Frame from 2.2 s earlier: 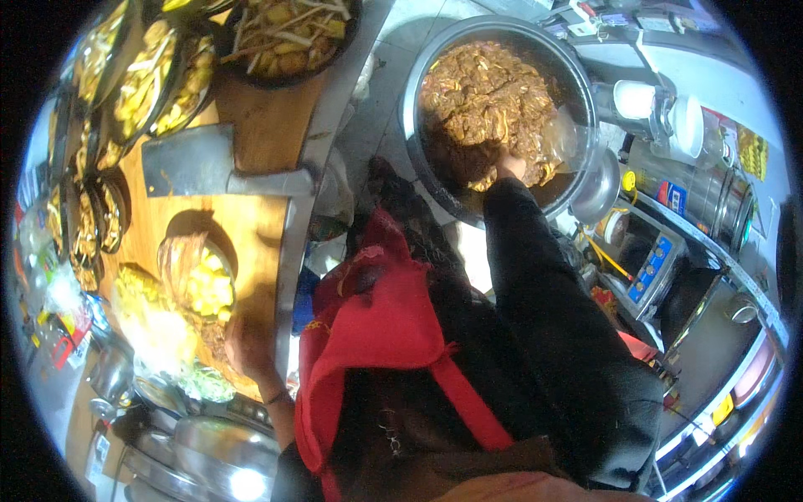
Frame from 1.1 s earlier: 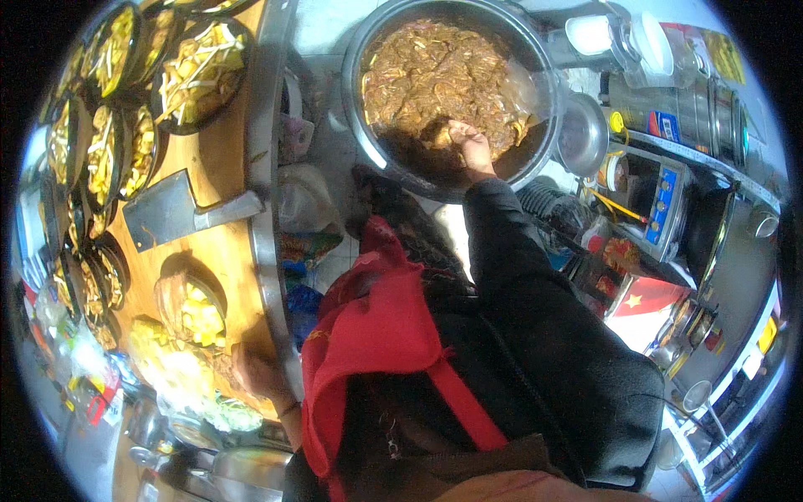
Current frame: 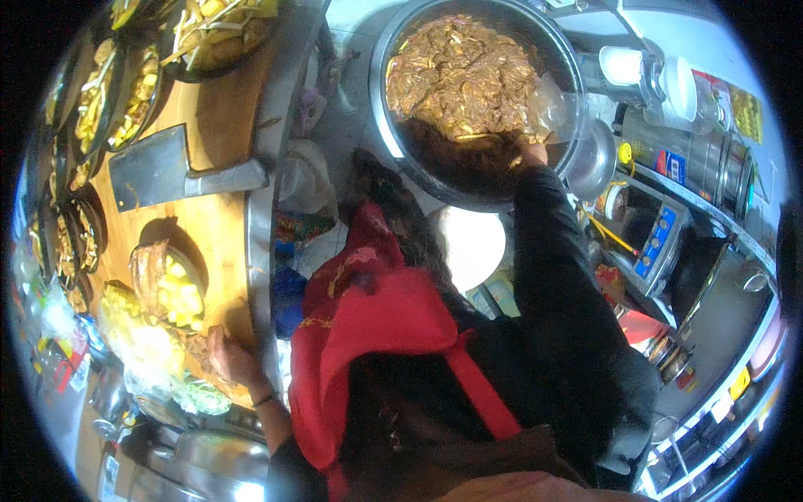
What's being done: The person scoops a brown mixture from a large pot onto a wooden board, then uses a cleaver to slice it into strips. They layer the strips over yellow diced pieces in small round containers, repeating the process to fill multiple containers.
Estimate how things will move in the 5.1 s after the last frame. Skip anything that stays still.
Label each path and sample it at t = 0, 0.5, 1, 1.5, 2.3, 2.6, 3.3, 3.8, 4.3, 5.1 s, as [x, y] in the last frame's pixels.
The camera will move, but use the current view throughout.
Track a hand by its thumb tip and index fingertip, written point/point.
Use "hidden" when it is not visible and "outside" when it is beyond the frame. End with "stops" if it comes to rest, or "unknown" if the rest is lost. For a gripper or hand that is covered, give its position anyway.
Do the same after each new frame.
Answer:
steel cleaver: [169, 171] [169, 171] [169, 171] [169, 171] [169, 171] [169, 171] [161, 155] [143, 188] [217, 344] [193, 329]
long piece of braised meat: [517, 148] [544, 146] [548, 130] [209, 373] [227, 333] [221, 316] [224, 330] [208, 304] hidden hidden
left hand: [225, 339]/[219, 327] [226, 338]/[220, 327] [222, 337]/[208, 325] [212, 387]/[210, 357] [239, 349]/[226, 342] [214, 337]/[202, 329] [260, 348]/[245, 339] [229, 315]/[220, 302] [218, 312]/[214, 308] [220, 315]/[218, 312]
right hand: [517, 136]/[524, 144] [554, 141]/[550, 143] [600, 155]/[558, 109] [197, 384]/[188, 365] [225, 320]/[224, 316] [226, 291]/[223, 289] [229, 149]/[187, 131] [217, 201]/[224, 178] [262, 347]/[263, 333] [234, 330]/[235, 315]

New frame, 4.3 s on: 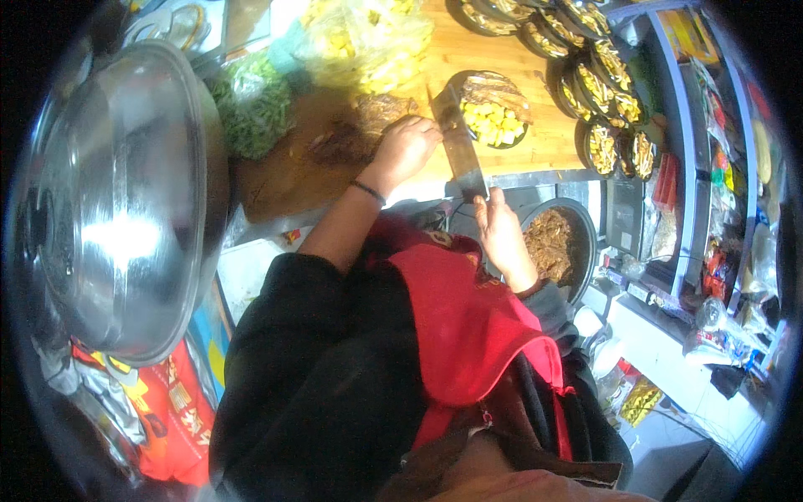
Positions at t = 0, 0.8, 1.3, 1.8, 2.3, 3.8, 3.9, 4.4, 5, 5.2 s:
steel cleaver: [462, 153] [448, 122] [556, 119] [540, 110] stops
long piece of braised meat: hidden hidden [443, 128] [483, 97] [485, 95] [493, 103] [492, 103] [493, 99] [480, 94] [477, 95]
left hand: [437, 143]/[440, 138] [439, 146]/[439, 143] [448, 133]/[440, 123] [471, 102]/[461, 91] [474, 100]/[461, 89] [468, 95]/[461, 91] [467, 94]/[461, 91] [466, 94]/[462, 86] [461, 95]/[458, 88] [460, 93]/[457, 86]
right hand: [476, 199]/[487, 198] [459, 167]/[470, 167] [550, 159]/[563, 152] [536, 145]/[549, 137] [510, 109]/[512, 95] [531, 117]/[534, 108] [531, 117]/[534, 108] [535, 108]/[539, 95] [488, 108]/[484, 90] [490, 109]/[485, 90]

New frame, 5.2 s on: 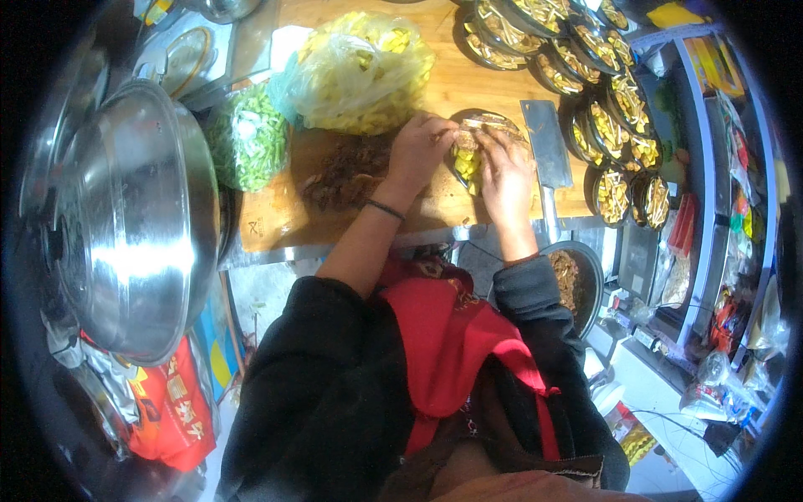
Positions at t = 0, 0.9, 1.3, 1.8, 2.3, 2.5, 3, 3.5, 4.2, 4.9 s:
long piece of braised meat: [472, 139] [491, 140] stops
ragged piece of braised meat: [365, 154] [365, 154] [382, 149] [416, 154] [421, 172] [421, 178] [456, 177] [391, 169] [401, 182] [409, 180]
left hand: [455, 136]/[453, 128] [344, 206]/[343, 193] [358, 161]/[364, 151] [398, 148]/[406, 145] [397, 158]/[404, 145] [365, 146]/[379, 149] [421, 211]/[432, 200] [324, 152]/[321, 139] [383, 165]/[382, 154] [383, 156]/[371, 153]
right hand: [485, 155]/[480, 134] [407, 202]/[399, 187] [420, 197]/[416, 188] [414, 172]/[422, 142] [429, 155]/[425, 154] [428, 162]/[423, 167] [452, 170]/[458, 160] [407, 181]/[409, 167] [445, 197]/[444, 191] [422, 199]/[428, 193]

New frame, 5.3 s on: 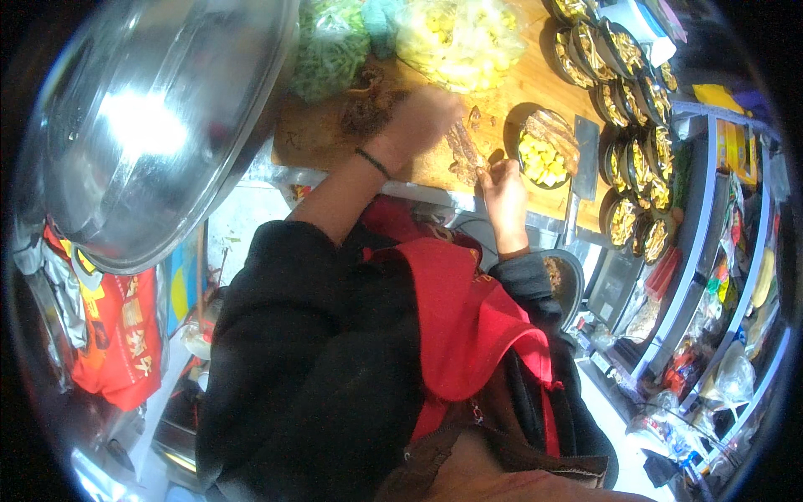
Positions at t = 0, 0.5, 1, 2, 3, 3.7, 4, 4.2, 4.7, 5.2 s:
steel cleaver: [583, 168] [583, 168] [583, 168] [584, 170] [483, 169] [476, 154] [483, 158] [515, 152] [592, 175] [582, 161]
ragged piece of braised meat: [462, 148] [463, 149] [467, 135] [462, 137] [448, 122] [451, 129] [454, 132] [454, 132] [494, 164] [533, 169]
left hand: [448, 122]/[453, 113] [453, 133]/[458, 128] [463, 116]/[473, 112] [453, 188]/[466, 176] [457, 174]/[465, 164] [437, 154]/[438, 143] [410, 142]/[410, 132] [424, 120]/[429, 109] [467, 152]/[467, 149] [492, 147]/[478, 143]
right hand: [482, 173]/[497, 168] [486, 173]/[487, 163] [469, 146]/[478, 143] [565, 194]/[585, 180] [498, 221]/[509, 221] [492, 197]/[504, 198] [499, 197]/[507, 196] [518, 197]/[527, 197] [576, 208]/[590, 209] [565, 187]/[579, 183]

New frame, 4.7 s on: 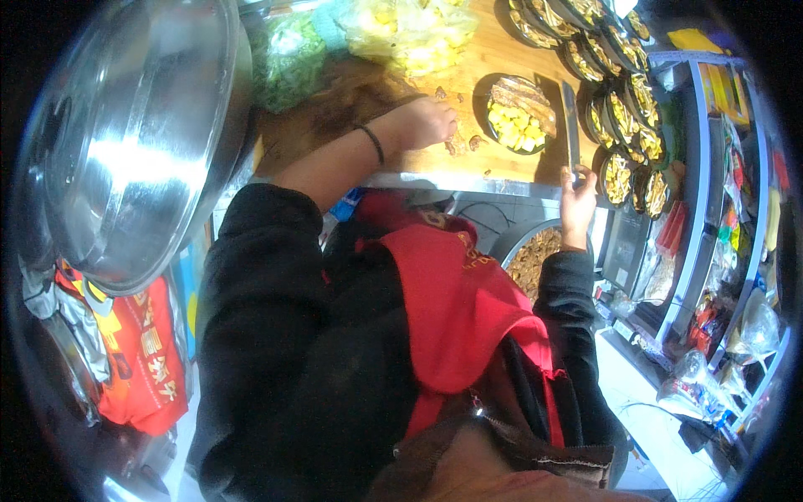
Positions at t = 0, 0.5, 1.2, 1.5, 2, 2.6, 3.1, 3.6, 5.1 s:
steel cleaver: [572, 133] [559, 122] [566, 113] stops
ragged piece of braised meat: [452, 133] [489, 129] [563, 120] [570, 118] [575, 115] [570, 117] [581, 111] stops
left hand: [440, 133]/[440, 130] [463, 123]/[449, 122] [506, 121]/[500, 116] [518, 109]/[516, 102] [514, 118]/[513, 110] [524, 119]/[523, 108] [517, 105]/[515, 102] [515, 108]/[515, 106] [512, 103]/[510, 97]
right hand: [564, 170]/[579, 169] [550, 152]/[564, 145] [533, 137]/[534, 128] [545, 133]/[553, 129] [544, 135]/[550, 131] [535, 132]/[539, 132] [550, 125]/[560, 118] stops

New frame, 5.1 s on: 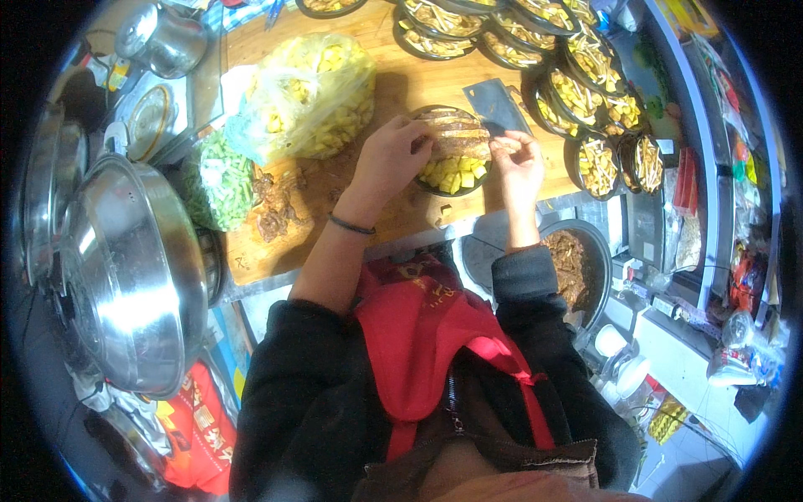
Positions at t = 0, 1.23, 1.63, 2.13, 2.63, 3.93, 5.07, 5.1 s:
ragged piece of braised meat: [460, 148] [421, 144] [419, 143] [402, 141] [403, 142] [443, 147] stops
left hand: [430, 145]/[427, 138] [407, 149]/[411, 129] [405, 148]/[402, 142] [405, 144]/[402, 133] [401, 143]/[402, 140] [413, 142]/[408, 136] [405, 182]/[412, 154] [400, 183]/[407, 155]
right hand: [492, 145]/[505, 133] [443, 149]/[442, 136] [445, 149]/[443, 137] [410, 146]/[402, 130] [411, 145]/[412, 141] [494, 153]/[498, 136] [511, 159]/[509, 145] [511, 160]/[510, 145]

